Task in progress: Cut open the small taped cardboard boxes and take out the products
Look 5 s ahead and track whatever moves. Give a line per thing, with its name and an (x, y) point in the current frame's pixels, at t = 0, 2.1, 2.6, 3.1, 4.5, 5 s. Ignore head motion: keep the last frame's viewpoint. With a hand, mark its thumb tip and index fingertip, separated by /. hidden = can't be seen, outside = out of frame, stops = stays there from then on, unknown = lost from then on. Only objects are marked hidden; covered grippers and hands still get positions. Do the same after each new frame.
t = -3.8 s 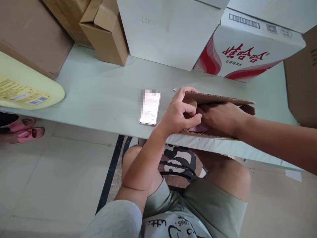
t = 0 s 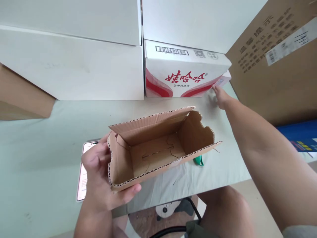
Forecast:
small brown cardboard box: (161, 149) hidden hidden (227, 82) hidden hidden
small brown box with clear tape strip: (22, 96) (22, 96) (22, 96) (22, 96) hidden (64, 108)
left hand: (146, 184)/(108, 146) (153, 160)/(153, 159) (154, 156)/(154, 158) (153, 149)/(155, 155) outside outside

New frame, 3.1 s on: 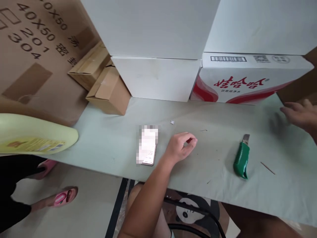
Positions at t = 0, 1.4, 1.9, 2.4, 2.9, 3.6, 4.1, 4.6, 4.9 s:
small brown box with clear tape strip: (110, 91) hidden (138, 100) (193, 121) (192, 121) (224, 151) (218, 147) (214, 144) (211, 145)
green utility knife: (242, 157) (242, 157) (242, 157) (242, 157) (242, 157) hidden hidden outside outside
left hand: (196, 139)/(195, 146) (105, 151)/(102, 154) (119, 151)/(116, 154) (154, 145)/(155, 149) (182, 147)/(184, 152) (188, 149)/(188, 136) (188, 146)/(191, 132) (187, 143)/(189, 131) (188, 143)/(189, 131)

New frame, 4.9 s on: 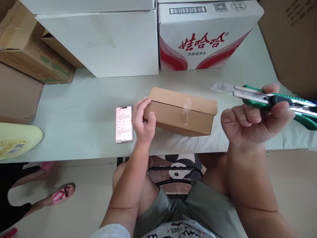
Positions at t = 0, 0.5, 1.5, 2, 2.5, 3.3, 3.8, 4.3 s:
small brown box with clear tape strip: (181, 112) (181, 112) (181, 112) (181, 112) (179, 112) (185, 118) (185, 116) (183, 120)
green utility knife: (270, 100) (258, 112) (256, 115) (261, 117) (244, 112) (228, 107) stops
left hand: (152, 112)/(151, 100) (152, 112)/(151, 100) (153, 113)/(151, 101) (153, 113)/(151, 100) (152, 114)/(144, 98) (150, 123)/(159, 119) (151, 130)/(149, 120) (139, 109)/(138, 118)
right hand: (280, 105)/(266, 94) (257, 109)/(240, 105) (223, 103)/(229, 110) (229, 104)/(234, 111) unknown

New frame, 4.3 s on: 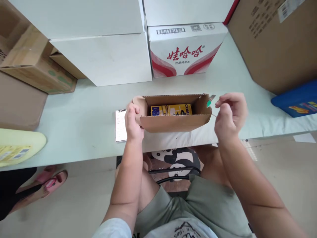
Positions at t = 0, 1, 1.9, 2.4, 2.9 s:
small brown box with clear tape strip: (172, 114) (169, 113) (188, 119) (194, 124) (165, 98)
yellow product carton: (171, 110) (162, 115) (189, 120) (207, 107) (263, 81)
left hand: (135, 106)/(135, 116) (145, 120)/(142, 115) (166, 149)/(158, 101) (168, 152)/(165, 103) (155, 122)/(136, 94)

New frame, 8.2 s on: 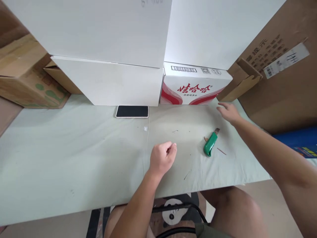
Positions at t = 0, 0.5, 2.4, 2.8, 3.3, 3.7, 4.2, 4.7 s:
green utility knife: (211, 143) (211, 143) (211, 143) (211, 143) (211, 143) (211, 143) (214, 135) (216, 138)
smartphone: (132, 112) (117, 118) (134, 113) stops
taped cardboard box with green print: (30, 78) (30, 78) (14, 99) (5, 101) (115, 133) (163, 170) (192, 158) (196, 158)
left hand: (175, 144)/(166, 154) (112, 157)/(118, 177) (78, 168)/(68, 186) (76, 169)/(64, 191) outside (129, 165)/(134, 151) (162, 147)/(156, 141) (167, 148)/(159, 140)
right hand: (217, 107)/(215, 105) (112, 126)/(110, 124) (16, 98)/(14, 94) (13, 98)/(19, 99) (128, 140)/(127, 143) unknown

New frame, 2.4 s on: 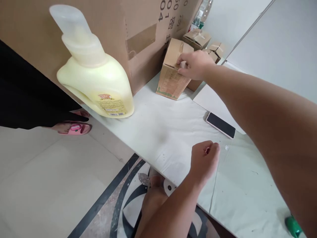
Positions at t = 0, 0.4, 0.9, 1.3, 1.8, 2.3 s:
green utility knife: (294, 227) (294, 227) (294, 227) (294, 227) (306, 209) (314, 216)
taped cardboard box with green print: (175, 69) (174, 69) (212, 131) (302, 214) outside outside
left hand: (217, 147)/(205, 155) (216, 148)/(205, 157) (182, 135)/(179, 137) (278, 183)/(273, 171) (311, 191)/(291, 177) (314, 196)/(292, 177)
right hand: (179, 71)/(179, 67) (182, 70)/(184, 73) (259, 154)/(258, 155) unknown

